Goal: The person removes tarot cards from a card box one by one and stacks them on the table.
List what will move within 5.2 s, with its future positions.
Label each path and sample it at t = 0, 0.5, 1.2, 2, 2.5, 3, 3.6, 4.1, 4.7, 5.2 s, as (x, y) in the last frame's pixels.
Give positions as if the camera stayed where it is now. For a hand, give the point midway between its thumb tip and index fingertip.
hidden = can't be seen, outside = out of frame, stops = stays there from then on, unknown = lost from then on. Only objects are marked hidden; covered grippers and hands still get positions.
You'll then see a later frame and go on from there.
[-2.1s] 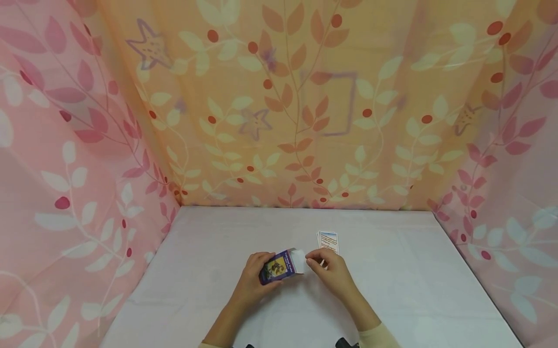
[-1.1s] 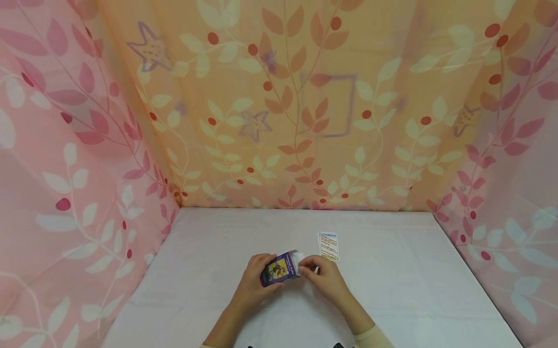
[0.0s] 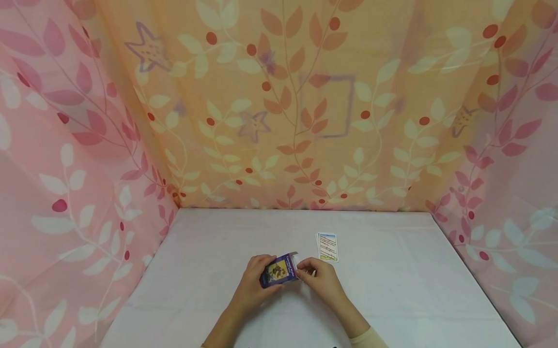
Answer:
tarot card with orange-robed figure: hidden hidden (296, 263) (298, 263) (299, 262) (300, 260) (304, 258) (309, 255) (318, 252) (325, 250)
right hand: (296, 273) (297, 273) (299, 271) (303, 265) (306, 263) (311, 259) (319, 255) (326, 251) (335, 246) (342, 241)

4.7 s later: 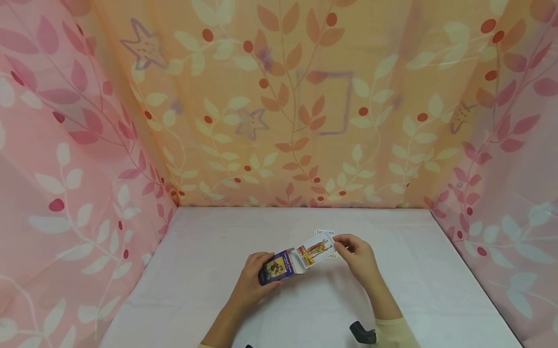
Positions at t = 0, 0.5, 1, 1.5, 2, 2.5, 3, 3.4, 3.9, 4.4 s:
tarot card with orange-robed figure: (316, 249) (325, 247) (327, 244) (330, 242) (329, 243) stops
right hand: (333, 243) (340, 239) (341, 232) (342, 226) (338, 225) (334, 229) (333, 228) (331, 229) stops

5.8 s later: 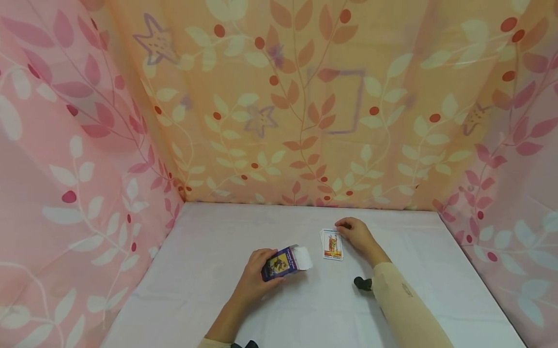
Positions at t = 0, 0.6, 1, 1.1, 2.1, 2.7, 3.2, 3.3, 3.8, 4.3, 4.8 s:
right hand: (337, 228) (335, 228) (329, 230) (328, 231) (316, 247) (309, 253) (302, 259) (302, 260) (299, 262) stops

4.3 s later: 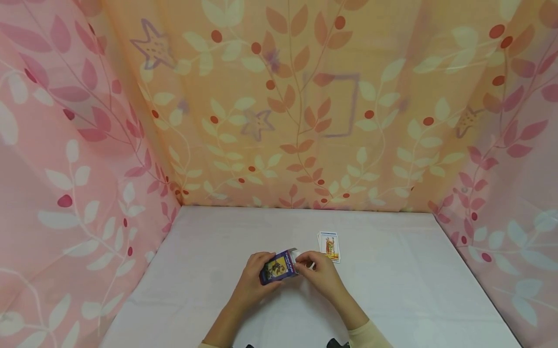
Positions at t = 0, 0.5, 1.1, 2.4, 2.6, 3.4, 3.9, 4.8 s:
tarot card with multicolored picture: hidden hidden hidden (297, 261) (297, 260) (299, 259) (302, 257) (309, 254)
right hand: (295, 266) (295, 267) (296, 267) (301, 262) (302, 261) (308, 256) (314, 252) (324, 247)

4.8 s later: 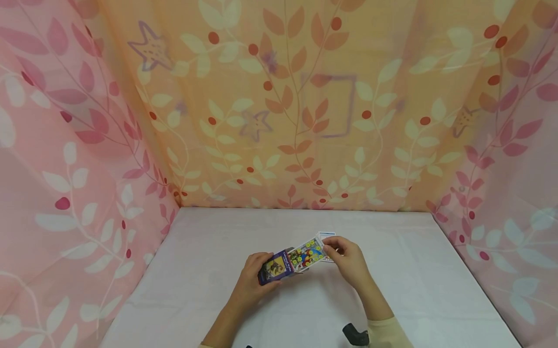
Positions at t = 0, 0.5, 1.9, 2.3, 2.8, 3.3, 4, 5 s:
tarot card with multicolored picture: (308, 254) (313, 252) (329, 241) stops
right hand: (323, 247) (329, 243) (343, 229) (341, 228) (337, 228) (335, 231) stops

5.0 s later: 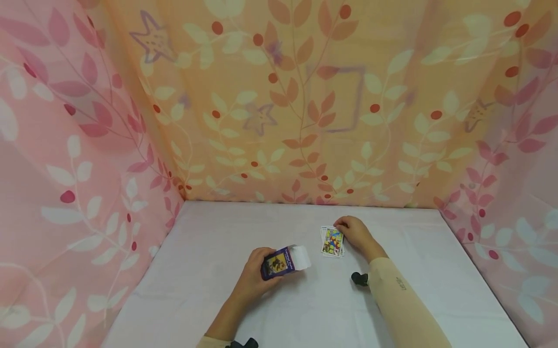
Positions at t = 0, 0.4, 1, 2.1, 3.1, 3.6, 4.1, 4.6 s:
purple tarot card box: (278, 263) (278, 263) (278, 262) (276, 258) (280, 250) (287, 246) stops
left hand: (278, 267) (278, 267) (278, 266) (276, 262) (281, 253) (286, 249) stops
right hand: (336, 227) (333, 229) (336, 225) (338, 236) (343, 256) (348, 259) (352, 261) (350, 263)

